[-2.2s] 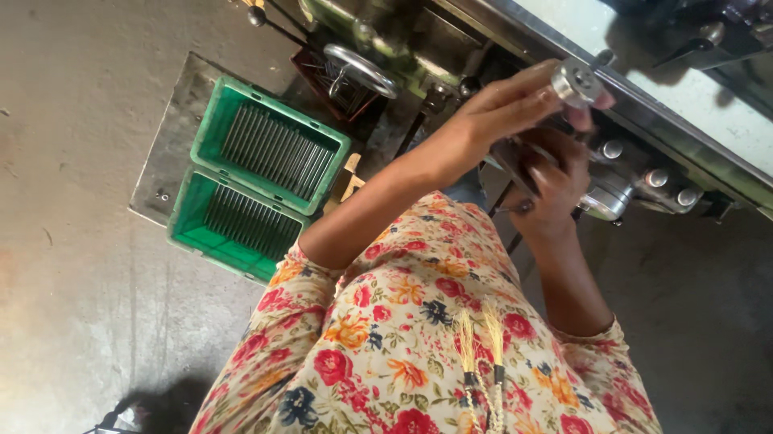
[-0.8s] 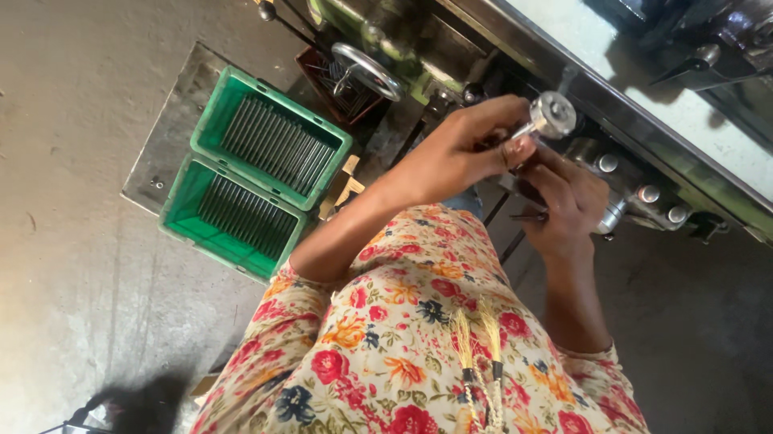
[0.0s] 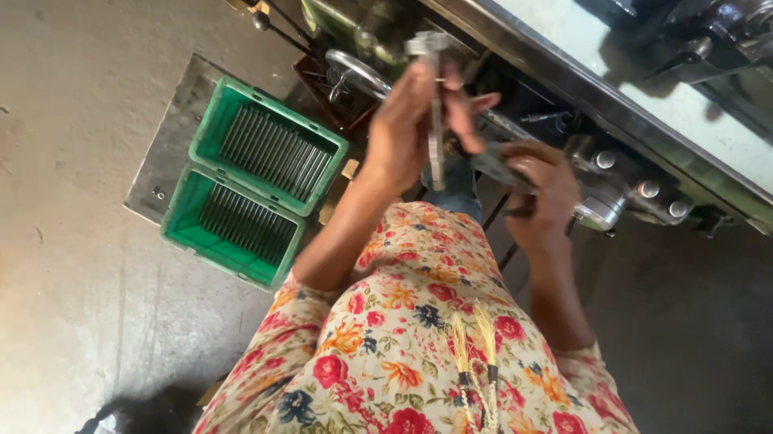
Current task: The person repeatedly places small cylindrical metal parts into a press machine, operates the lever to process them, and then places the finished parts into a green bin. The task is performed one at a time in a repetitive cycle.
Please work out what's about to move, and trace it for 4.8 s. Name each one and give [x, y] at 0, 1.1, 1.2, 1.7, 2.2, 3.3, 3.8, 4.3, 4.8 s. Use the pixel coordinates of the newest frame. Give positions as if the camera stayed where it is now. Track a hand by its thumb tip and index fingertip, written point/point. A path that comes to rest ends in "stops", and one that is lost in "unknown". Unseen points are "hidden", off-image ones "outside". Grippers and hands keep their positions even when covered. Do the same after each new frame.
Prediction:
round steel drive dog with pin: [429, 45] [486, 76] [469, 76] [495, 159] [252, 109] [298, 149] [257, 180] [253, 209] [239, 231]
steel shaft: [435, 118] [478, 119] [468, 102] [492, 169] hidden [298, 149] [257, 180] [253, 209] [239, 231]
flat dark snap gauge: [501, 166] [473, 183] [479, 178] [462, 225] [747, 173] [720, 168] stops
metal feed wheel with handle: [594, 203] [594, 203] [594, 203] [594, 203] [594, 203] [593, 193] [576, 190] [582, 194] [583, 186]
left hand: [413, 70]/[451, 89] [448, 83]/[503, 102] [453, 81]/[482, 110] [492, 162]/[475, 197] [231, 89]/[250, 141] [318, 130]/[321, 158] [273, 157]/[280, 180] [265, 184]/[276, 205] [246, 207]/[260, 220]
right hand: [513, 170]/[518, 165] [480, 180]/[492, 173] [476, 182]/[490, 168] [482, 228]/[479, 218] [754, 173]/[768, 182] [586, 170]/[602, 168] [568, 197]/[564, 178] [582, 193]/[582, 200] [596, 177]/[597, 192]

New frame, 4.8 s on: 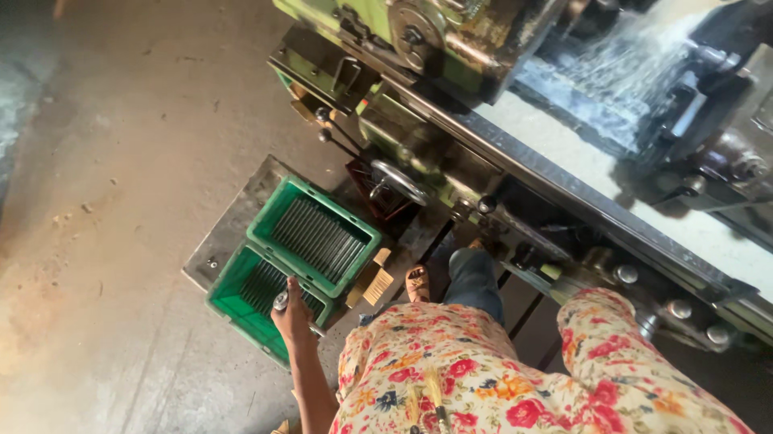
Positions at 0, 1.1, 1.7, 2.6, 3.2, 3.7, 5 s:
round steel drive dog with pin: [281, 300] [385, 242] [391, 230] [424, 247] [415, 248] [410, 236] [275, 286]
steel shaft: [281, 300] [385, 242] [391, 230] [424, 247] hidden hidden hidden
small metal wrench: hidden hidden hidden [466, 249] [454, 241] [445, 235] [453, 274]
left hand: [291, 280]/[300, 292] [406, 233]/[398, 255] [412, 225]/[403, 237] [448, 235]/[433, 237] [426, 242]/[416, 242] [413, 241]/[407, 241] [273, 283]/[271, 281]
right hand: [613, 287]/[616, 302] [625, 304]/[628, 324] [606, 294]/[626, 297] [466, 231]/[461, 243] [440, 238]/[442, 257] [447, 238]/[452, 235] [456, 273]/[464, 272]

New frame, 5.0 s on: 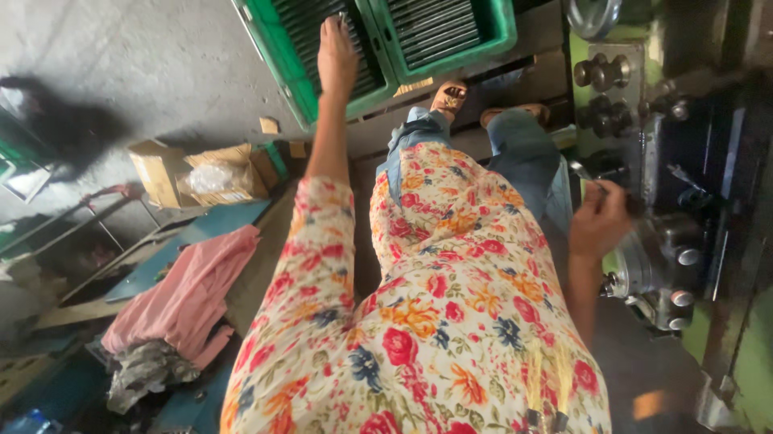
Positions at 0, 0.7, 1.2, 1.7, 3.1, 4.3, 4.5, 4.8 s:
round steel drive dog with pin: [342, 20] [757, 164] outside outside outside outside outside outside
small metal wrench: [583, 175] [748, 204] outside outside hidden hidden hidden hidden
left hand: [343, 15]/[340, 8] [756, 155]/[745, 173] outside outside outside unknown
right hand: [591, 179]/[597, 182] [745, 209]/[760, 213] outside outside outside outside outside outside

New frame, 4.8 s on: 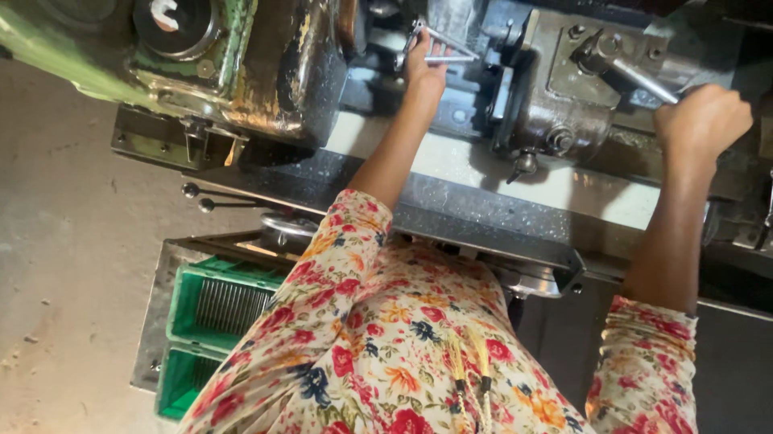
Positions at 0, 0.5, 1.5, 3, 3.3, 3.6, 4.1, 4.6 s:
round steel drive dog with pin: [419, 28] [417, 31] [370, 11] hidden hidden hidden hidden hidden
round steel drive dog with pin: [402, 60] [398, 62] [386, 57] hidden [415, 51] [319, 114] [254, 235] [265, 234]
steel shaft: [448, 42] [443, 47] [425, 34] hidden hidden hidden hidden hidden
steel shaft: [444, 59] [441, 63] [431, 51] hidden [421, 99] [319, 133] [304, 206] [292, 263]
flat dark snap gauge: [570, 268] [570, 268] [570, 268] [570, 268] [570, 268] [570, 268] [570, 268] [574, 285]
chrome lever with black knob: [644, 81] [647, 80] [647, 88] [650, 95] [663, 102] [663, 102] hidden hidden
metal feed wheel with handle: [524, 277] [524, 277] [524, 277] [524, 277] [524, 277] [518, 282] [481, 318] [481, 318]
left hand: [422, 6]/[420, 6] [422, 13]/[417, 13] [405, 7]/[406, 8] unknown
right hand: [677, 109]/[692, 108] [683, 111]/[693, 107] [683, 122]/[693, 119] [676, 131]/[695, 114] unknown

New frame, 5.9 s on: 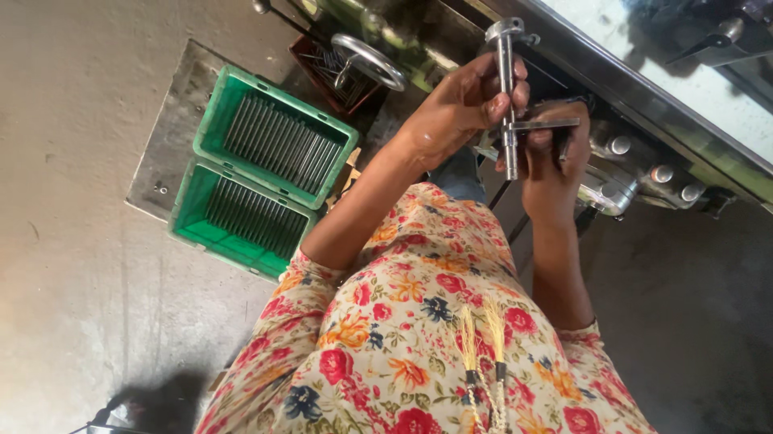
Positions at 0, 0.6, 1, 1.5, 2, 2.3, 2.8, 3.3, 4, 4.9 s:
round steel drive dog with pin: [506, 31] [474, 17] [553, 62] [550, 66] [534, 69] [462, 8] [508, 42] [395, 68] [426, 103] [401, 91]
steel shaft: [507, 106] [455, 90] [512, 113] [513, 118] [509, 107] [455, 80] [499, 98] [395, 69] [426, 103] hidden
flat dark snap gauge: [541, 125] [550, 125] [521, 144] [529, 147] [528, 151] [527, 136] [508, 144] [759, 143] [763, 149] [763, 149]
small metal wrench: hidden hidden hidden hidden hidden hidden hidden hidden [466, 102] [486, 108]
left hand: [511, 111]/[523, 71] [444, 37]/[471, 62] [522, 74]/[553, 74] [539, 113]/[551, 78] [503, 81]/[520, 69] [434, 18]/[470, 42] [496, 55]/[512, 75] [427, 68]/[407, 73] [460, 94]/[445, 113] [419, 72]/[424, 85]
right hand: [541, 129]/[536, 125] [566, 122]/[576, 117] [528, 126]/[547, 130] [524, 131]/[537, 126] [562, 159]/[555, 139] [555, 134]/[556, 134] [532, 144]/[534, 135] [755, 153]/[768, 149] [478, 103]/[466, 109] [435, 97]/[444, 110]

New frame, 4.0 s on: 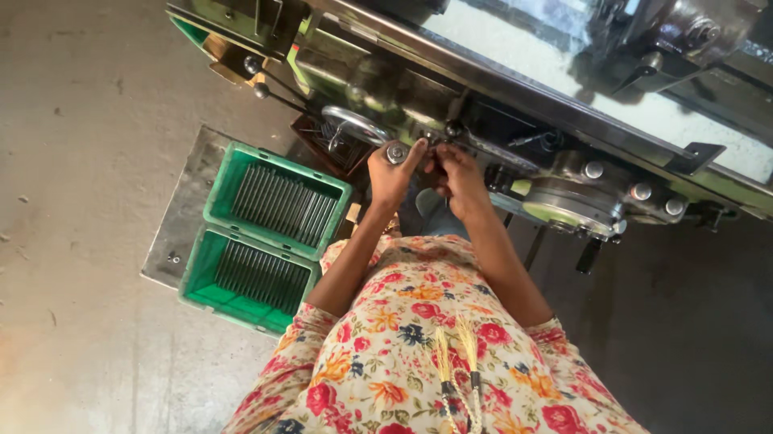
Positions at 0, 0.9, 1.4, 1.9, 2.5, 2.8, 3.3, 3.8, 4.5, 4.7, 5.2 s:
round steel drive dog with pin: [395, 153] [373, 146] [356, 174] hidden hidden hidden [439, 150] [466, 145] [528, 146] [547, 146] outside
steel shaft: hidden hidden hidden hidden hidden hidden [436, 157] [464, 147] [519, 65] [534, 41] outside
small metal wrench: [432, 149] [452, 152] [462, 154] [499, 211] [507, 206] [478, 209] [456, 143] [483, 164] hidden hidden hidden
left hand: [422, 142]/[413, 160] [386, 129]/[392, 139] [364, 184]/[357, 174] [315, 217]/[304, 192] [303, 276]/[297, 259] [287, 276]/[284, 263] [429, 157]/[434, 161] [452, 136]/[474, 150] [540, 131]/[512, 129] [544, 131]/[533, 123] outside
right hand: [443, 149]/[433, 155] [399, 147]/[409, 157] [457, 158]/[465, 156] [495, 209]/[501, 206] [507, 205]/[512, 203] [479, 207]/[484, 203] [457, 149]/[459, 150] [476, 168]/[488, 163] [505, 167]/[505, 180] [514, 169]/[514, 175] outside

